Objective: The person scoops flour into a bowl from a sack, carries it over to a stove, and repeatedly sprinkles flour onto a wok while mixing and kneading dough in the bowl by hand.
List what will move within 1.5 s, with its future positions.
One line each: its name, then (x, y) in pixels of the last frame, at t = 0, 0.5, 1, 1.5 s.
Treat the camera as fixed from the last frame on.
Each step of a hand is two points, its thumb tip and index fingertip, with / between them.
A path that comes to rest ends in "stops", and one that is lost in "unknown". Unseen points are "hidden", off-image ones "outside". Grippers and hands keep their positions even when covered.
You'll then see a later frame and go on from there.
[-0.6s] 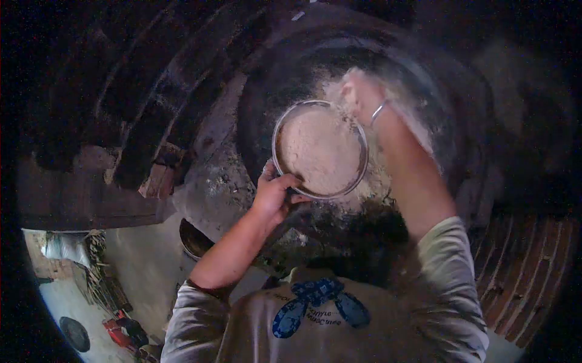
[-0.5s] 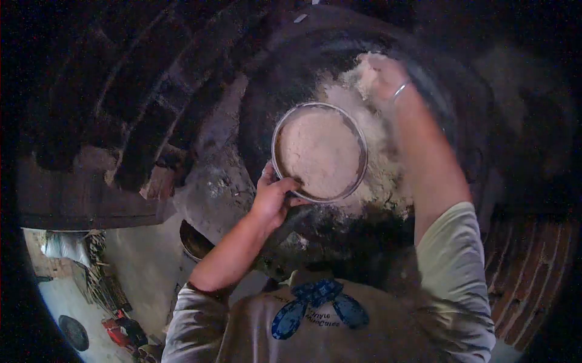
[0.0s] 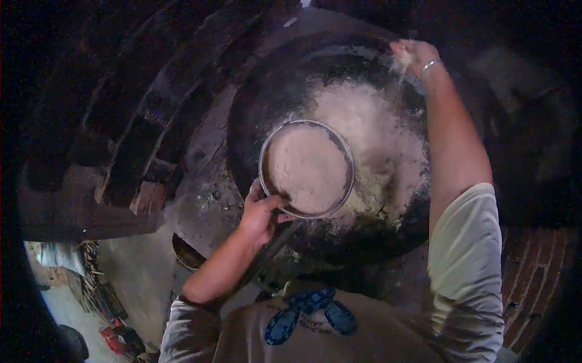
round metal bowl of flour: (306, 170) (322, 179) (307, 157) (391, 198)
left hand: (285, 201)/(277, 179) (297, 206)/(292, 183) (283, 185)/(280, 164) (365, 229)/(360, 210)
right hand: (407, 39)/(402, 41) (322, 165)/(315, 143) (298, 134)/(300, 132) (365, 210)/(359, 205)

